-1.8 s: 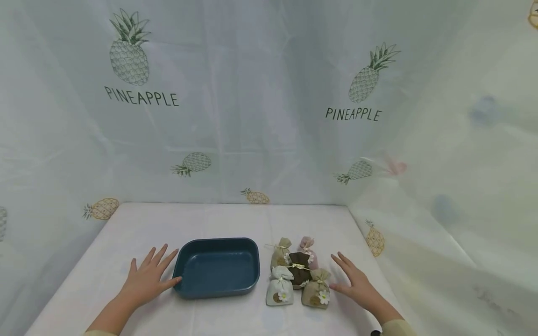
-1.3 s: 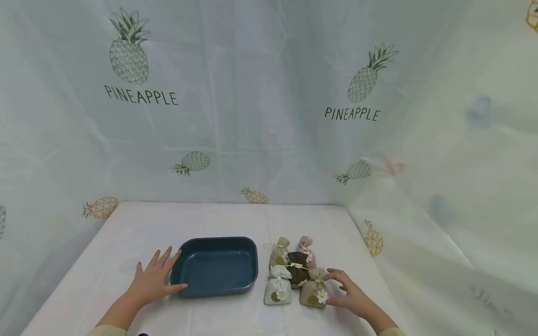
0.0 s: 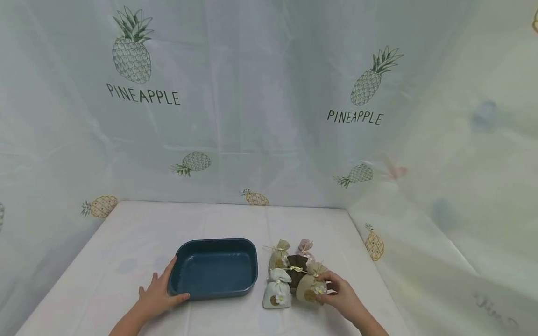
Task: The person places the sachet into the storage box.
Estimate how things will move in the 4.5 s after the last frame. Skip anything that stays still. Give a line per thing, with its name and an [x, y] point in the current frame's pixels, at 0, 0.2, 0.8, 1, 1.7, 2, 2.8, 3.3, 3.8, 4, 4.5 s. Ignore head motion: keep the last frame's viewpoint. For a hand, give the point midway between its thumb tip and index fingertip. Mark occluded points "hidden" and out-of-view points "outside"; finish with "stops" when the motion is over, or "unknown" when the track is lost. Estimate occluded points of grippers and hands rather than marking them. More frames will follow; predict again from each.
tan fabric sachet: [310, 286] [295, 277] [245, 262] [231, 256] [203, 251] [194, 252] [192, 255] [198, 255] stops
right hand: [317, 294] [303, 286] [248, 266] [235, 260] [204, 254] [196, 257] [196, 260] [210, 256] [238, 264] [246, 272] [267, 289]

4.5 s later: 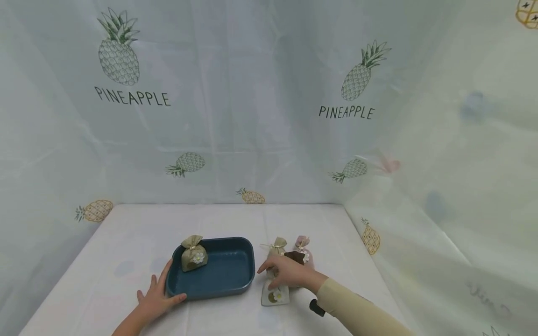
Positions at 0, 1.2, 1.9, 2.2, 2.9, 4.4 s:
white fabric sachet: [274, 293] [270, 291] [272, 287] [270, 266] [241, 249] [235, 253]
right hand: [263, 287] [273, 301] [274, 292] [270, 274] [241, 253] [234, 259]

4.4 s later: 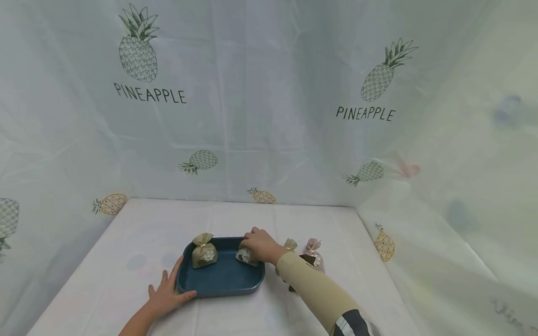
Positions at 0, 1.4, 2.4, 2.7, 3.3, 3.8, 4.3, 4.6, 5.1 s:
dark brown fabric sachet: [306, 261] [306, 261] [308, 278] [306, 276] [306, 282] [302, 282] [277, 264] [256, 261] [229, 263]
right hand: [245, 259] [286, 270] [308, 286] [307, 288] [306, 292] [304, 289] [282, 269] [261, 265] [232, 268]

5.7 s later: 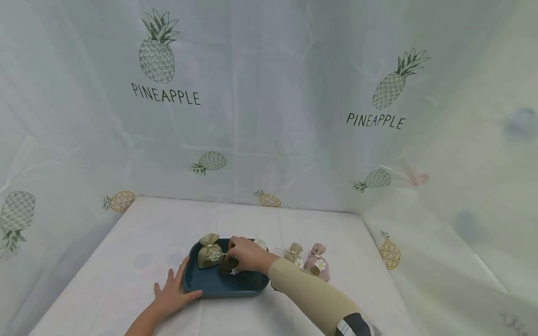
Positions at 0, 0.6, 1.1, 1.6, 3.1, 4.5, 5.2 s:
tan fabric sachet: [293, 256] [293, 256] [293, 256] [293, 256] [297, 266] [294, 274] [288, 268]
right hand: [230, 271] [229, 271] [230, 270] [236, 262] [294, 267] [293, 275] [287, 271]

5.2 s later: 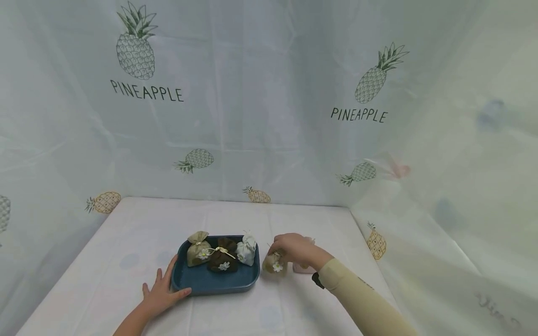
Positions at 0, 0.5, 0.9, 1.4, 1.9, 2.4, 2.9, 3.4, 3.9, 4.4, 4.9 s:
tan fabric sachet: [275, 262] [258, 260] [245, 263] [242, 269] stops
pink fabric sachet: [302, 267] [302, 267] [302, 267] [302, 267] [302, 267] [302, 267] [302, 267] [303, 259] stops
right hand: [275, 266] [258, 260] [245, 265] [243, 272] [244, 274] [259, 268] [286, 265] [302, 264] [306, 265] [308, 263] [311, 260]

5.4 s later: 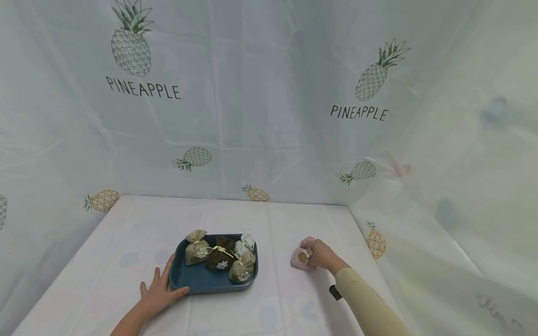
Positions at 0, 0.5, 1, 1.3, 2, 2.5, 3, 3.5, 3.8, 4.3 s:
pink fabric sachet: [303, 256] [302, 254] [303, 255] [303, 256] [277, 254] [230, 259] [198, 260] [187, 263] [186, 264] [182, 267]
right hand: [308, 259] [301, 257] [302, 258] [304, 258] [275, 263] [230, 269] [196, 272] [186, 276] stops

